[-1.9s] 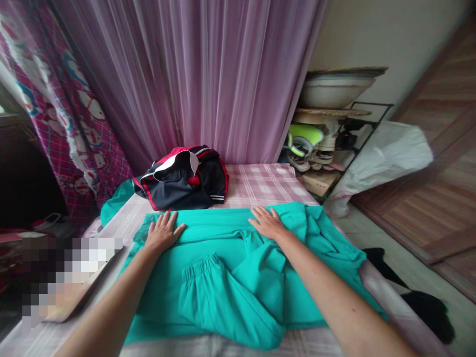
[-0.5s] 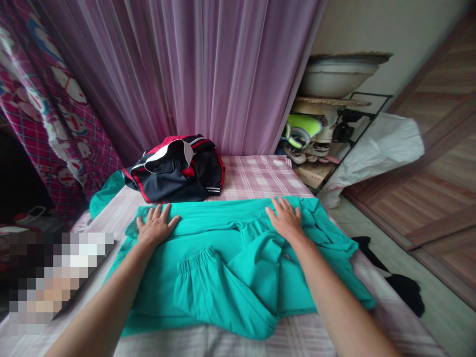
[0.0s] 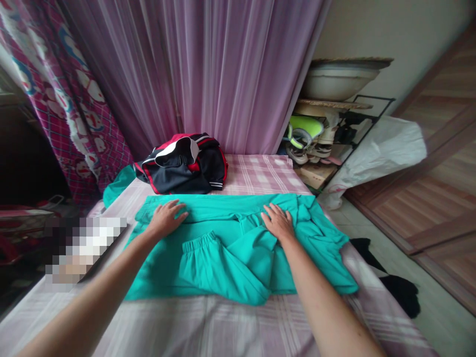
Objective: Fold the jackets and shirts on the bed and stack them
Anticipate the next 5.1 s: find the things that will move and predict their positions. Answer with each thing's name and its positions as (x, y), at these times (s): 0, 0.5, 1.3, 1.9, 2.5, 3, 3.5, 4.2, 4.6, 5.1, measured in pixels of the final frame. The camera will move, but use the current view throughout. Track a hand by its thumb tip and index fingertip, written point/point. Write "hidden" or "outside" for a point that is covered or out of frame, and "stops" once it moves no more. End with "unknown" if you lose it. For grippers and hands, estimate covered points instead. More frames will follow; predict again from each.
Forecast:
teal jacket: (238, 246) (236, 246) (233, 243) (231, 244) (231, 241) (233, 243) (234, 243) (234, 244) (230, 244) (228, 243)
left hand: (187, 214)/(185, 206) (200, 243)/(200, 243) (147, 231)/(149, 230) (141, 190)/(139, 192) (113, 148)/(112, 150) (176, 211)/(172, 205) (224, 238)/(229, 236) (196, 221)/(201, 216) (160, 209)/(156, 199) (149, 214)/(142, 204)
right hand: (263, 213)/(263, 207) (264, 214)/(263, 207) (273, 210)/(265, 213) (270, 223)/(268, 218) (283, 206)/(281, 207) (276, 207)/(275, 209) (281, 202)/(282, 206) (241, 223)/(240, 212) (247, 217)/(244, 207) (271, 202)/(268, 205)

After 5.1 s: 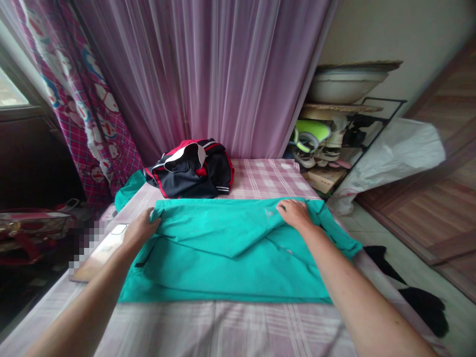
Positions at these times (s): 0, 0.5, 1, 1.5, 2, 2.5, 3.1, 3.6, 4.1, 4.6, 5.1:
left hand: (159, 218)/(153, 208) (195, 221)/(190, 209) (195, 222)/(189, 209) unknown
right hand: (278, 207)/(276, 209) (234, 226)/(231, 215) (261, 207)/(261, 200) (266, 201)/(269, 196) (231, 230)/(232, 218) (232, 231)/(232, 218) (236, 228)/(236, 220) (226, 245)/(228, 226) (228, 240)/(227, 227) stops

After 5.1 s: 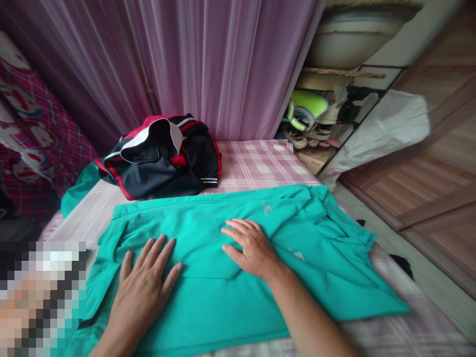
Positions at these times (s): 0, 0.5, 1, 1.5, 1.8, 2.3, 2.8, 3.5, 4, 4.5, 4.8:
left hand: (176, 265)/(174, 241) (179, 262)/(176, 238) (227, 290)/(227, 265) (234, 283)/(233, 271) (220, 246)/(218, 229) (201, 230)/(199, 211) (184, 219)/(174, 204) (182, 220)/(170, 204) stops
right hand: (223, 247)/(220, 232) (268, 220)/(274, 209) (287, 247)/(285, 232) (288, 246)/(286, 232) (269, 231)/(263, 217) (273, 205)/(276, 195) (285, 202)/(289, 194) (259, 213)/(257, 202) (278, 204)/(282, 195) (276, 191)/(279, 184) (275, 192)/(280, 187)

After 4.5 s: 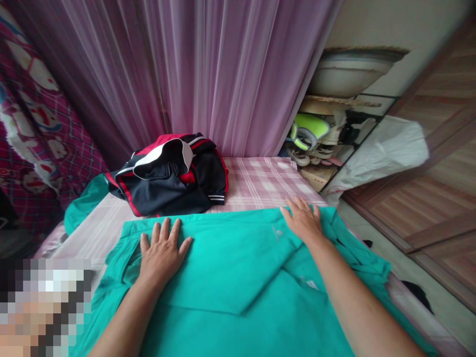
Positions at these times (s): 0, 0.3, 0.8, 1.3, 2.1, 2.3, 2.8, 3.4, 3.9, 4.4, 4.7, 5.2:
right hand: (284, 210)/(287, 202) (283, 211)/(287, 205) (260, 220)/(261, 210) (254, 235)/(252, 222) (255, 211)/(248, 211) (260, 214)/(253, 213) (259, 212)/(251, 214) (256, 212)/(251, 212) stops

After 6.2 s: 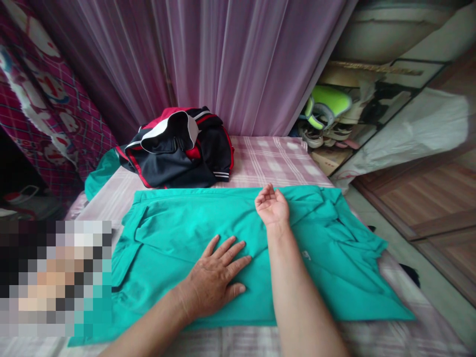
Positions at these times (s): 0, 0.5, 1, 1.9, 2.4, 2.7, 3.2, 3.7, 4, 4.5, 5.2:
teal jacket: (241, 255) (241, 255) (241, 255) (241, 255) (241, 255) (241, 255) (241, 255) (241, 255) (241, 255) (241, 255) (255, 265)
left hand: (245, 290)/(253, 259) (246, 295)/(253, 257) (248, 295)/(253, 259) (149, 301)/(151, 267) (125, 292)/(109, 264) (124, 300)/(108, 268) (104, 307)/(98, 293) (108, 309)/(98, 302) (107, 309)/(100, 300) (98, 308)/(91, 293) (120, 278)/(101, 259)
right hand: (272, 189)/(272, 185) (271, 189)/(270, 186) (271, 190)/(268, 187) (286, 261)/(281, 245) (301, 281)/(289, 267) (302, 280)/(289, 267) (305, 286)/(291, 273) (304, 285)/(291, 274) (304, 284)/(290, 274) (303, 284)/(290, 273) (218, 247)/(217, 242)

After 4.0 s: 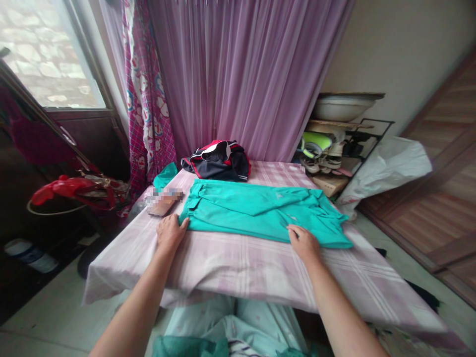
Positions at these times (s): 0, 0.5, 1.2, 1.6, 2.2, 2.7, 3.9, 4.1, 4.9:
teal jacket: (262, 211) (262, 211) (261, 213) (254, 211) (251, 209) (271, 207) (287, 214) (287, 214) (283, 212)
left hand: (187, 218)/(180, 219) (185, 215)/(178, 212) (193, 207)/(182, 201) (190, 209)/(182, 203) (190, 210)/(181, 205) (230, 197)/(231, 187) (269, 211)/(259, 199) (270, 211)/(260, 200) (241, 201)/(234, 190)
right hand: (291, 229)/(284, 228) (290, 230)/(284, 228) (241, 204)/(240, 205) (206, 181)/(204, 181) (201, 181)/(201, 182) (240, 167)/(240, 168) (258, 181)/(254, 175) (240, 184)/(236, 180) (249, 188)/(250, 184)

